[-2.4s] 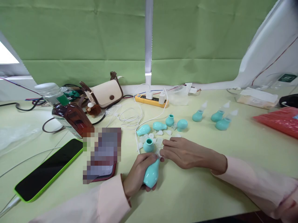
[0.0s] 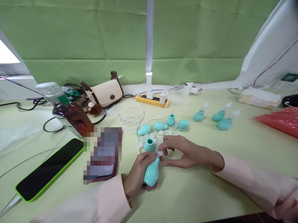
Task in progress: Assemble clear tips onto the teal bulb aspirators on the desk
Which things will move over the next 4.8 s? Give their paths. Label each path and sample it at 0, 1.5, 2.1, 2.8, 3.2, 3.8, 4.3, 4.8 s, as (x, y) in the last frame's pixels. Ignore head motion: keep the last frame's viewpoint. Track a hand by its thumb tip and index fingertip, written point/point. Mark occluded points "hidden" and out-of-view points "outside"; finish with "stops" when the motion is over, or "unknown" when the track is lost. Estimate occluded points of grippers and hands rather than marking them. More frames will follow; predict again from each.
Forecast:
teal aspirator bulb: (152, 173) (156, 177) (161, 180) (164, 178) (163, 170) (160, 152) stops
clear plastic connector: (159, 154) (163, 156) (171, 163) (177, 150) (173, 121) (169, 128) hidden hidden
left hand: (156, 152)/(162, 159) (166, 161)/(167, 163) (173, 178)/(174, 174) (175, 184)/(176, 178) (170, 177)/(172, 166) (159, 162)/(165, 158) (160, 165)/(166, 159) (162, 174)/(162, 176)
right hand: (165, 163)/(160, 155) (161, 155)/(168, 155) (161, 162)/(175, 172) (169, 136)/(181, 147) (170, 122)/(171, 120) (170, 130)/(169, 127) (189, 119)/(187, 112) (202, 111)/(201, 104)

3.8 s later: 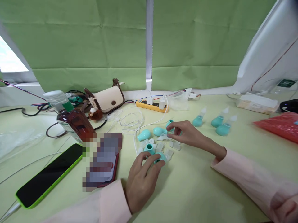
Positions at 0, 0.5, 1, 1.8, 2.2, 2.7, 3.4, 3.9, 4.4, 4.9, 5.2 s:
teal aspirator bulb: (197, 121) (197, 121) (198, 121) (165, 177) (159, 187) (155, 179) (155, 176) (159, 180) (156, 158) (152, 138) (158, 139)
clear plastic connector: (202, 115) (202, 114) (202, 114) (178, 164) (169, 179) (166, 171) (165, 164) (167, 169) (181, 132) (172, 136) (166, 153)
translucent cone tip: (204, 110) (205, 110) (205, 110) (187, 155) (179, 177) hidden hidden hidden hidden hidden hidden
left hand: (159, 167)/(165, 164) (159, 171)/(165, 164) (162, 180)/(162, 182) (167, 198)/(161, 177) (171, 192)/(172, 183) (167, 183)/(166, 175) (165, 173)/(165, 177) (170, 183)/(168, 184) (156, 161)/(158, 148) (152, 139)/(156, 132) (164, 160)/(166, 141)
right hand: (169, 135)/(168, 132) (188, 125)/(186, 117) (201, 116)/(200, 110) (175, 163)/(180, 161) (170, 178)/(186, 182) (164, 139)/(176, 151) (163, 166)/(169, 169) (161, 163)/(177, 171) (175, 126)/(188, 136) (168, 130)/(180, 143) (162, 143)/(175, 159)

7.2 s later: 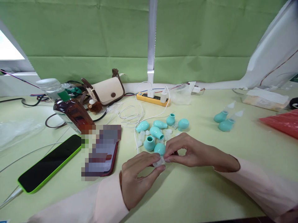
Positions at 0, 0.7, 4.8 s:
right hand: (169, 162)/(165, 164) (167, 147)/(168, 150) unknown

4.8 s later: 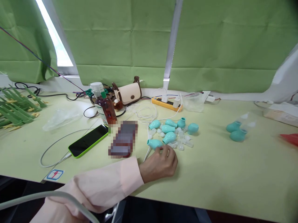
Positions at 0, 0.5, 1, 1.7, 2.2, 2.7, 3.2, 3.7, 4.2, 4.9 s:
teal aspirator bulb: (238, 135) (238, 135) (238, 135) (236, 131) (178, 160) (177, 153) (183, 155) (205, 130) (203, 137) (202, 134)
teal aspirator bulb: (155, 144) (160, 138) stops
clear plastic connector: (246, 128) (246, 128) (246, 128) (249, 126) (168, 160) (167, 152) (173, 153) (170, 149) (166, 146) (161, 150)
translucent cone tip: (251, 125) (251, 125) (251, 125) (259, 122) (160, 161) (156, 149) (159, 150) (161, 151) (161, 148) (166, 146)
left hand: (170, 158)/(173, 152) (169, 153)/(169, 151) (165, 151)/(169, 147) (172, 163)/(174, 159) (173, 164)/(165, 166) (167, 147)/(163, 162) (170, 152)/(167, 170) (172, 158)/(169, 157) (169, 154)/(172, 148) (163, 157)/(163, 160)

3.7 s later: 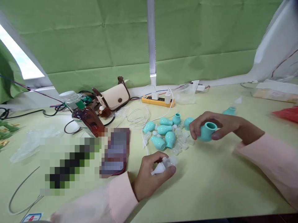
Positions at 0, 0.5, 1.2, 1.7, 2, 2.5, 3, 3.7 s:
clear plastic connector: (169, 162) (164, 158) (159, 164) (169, 175) (164, 168) (160, 157) (161, 160) (160, 161)
translucent cone tip: (159, 168) (158, 163) (164, 158) (176, 164) (179, 132) (173, 127) hidden hidden
left hand: (174, 167)/(170, 166) (169, 162)/(172, 153) (164, 167)/(165, 170) (174, 176)/(173, 179) (172, 169)/(166, 169) (169, 160)/(164, 160) (162, 151)/(163, 160) (157, 149)/(165, 165)
right hand: (215, 142)/(200, 140) (206, 130)/(202, 131) (177, 143)/(183, 141) (167, 152)/(181, 170) (177, 128)/(181, 138) (170, 129)/(170, 124) (168, 163)/(164, 153) (167, 164)/(165, 161)

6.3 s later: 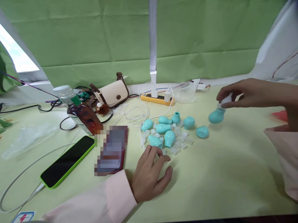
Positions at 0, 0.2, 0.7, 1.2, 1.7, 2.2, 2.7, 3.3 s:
teal aspirator bulb: hidden (197, 139) (159, 173) (159, 171) (160, 168) (161, 171) (163, 171) (159, 160)
clear plastic connector: hidden (206, 125) (165, 166) (167, 164) (166, 161) (170, 161) (168, 162) (182, 147)
translucent cone tip: hidden (214, 117) (174, 164) (174, 136) (181, 136) (189, 136) (189, 136) hidden
left hand: (169, 168)/(171, 162) (173, 179)/(174, 165) (173, 175)/(171, 173) (172, 172)/(168, 175) (171, 167)/(164, 173) (174, 171)/(174, 169) (176, 175)/(173, 174) (167, 160)/(164, 157)

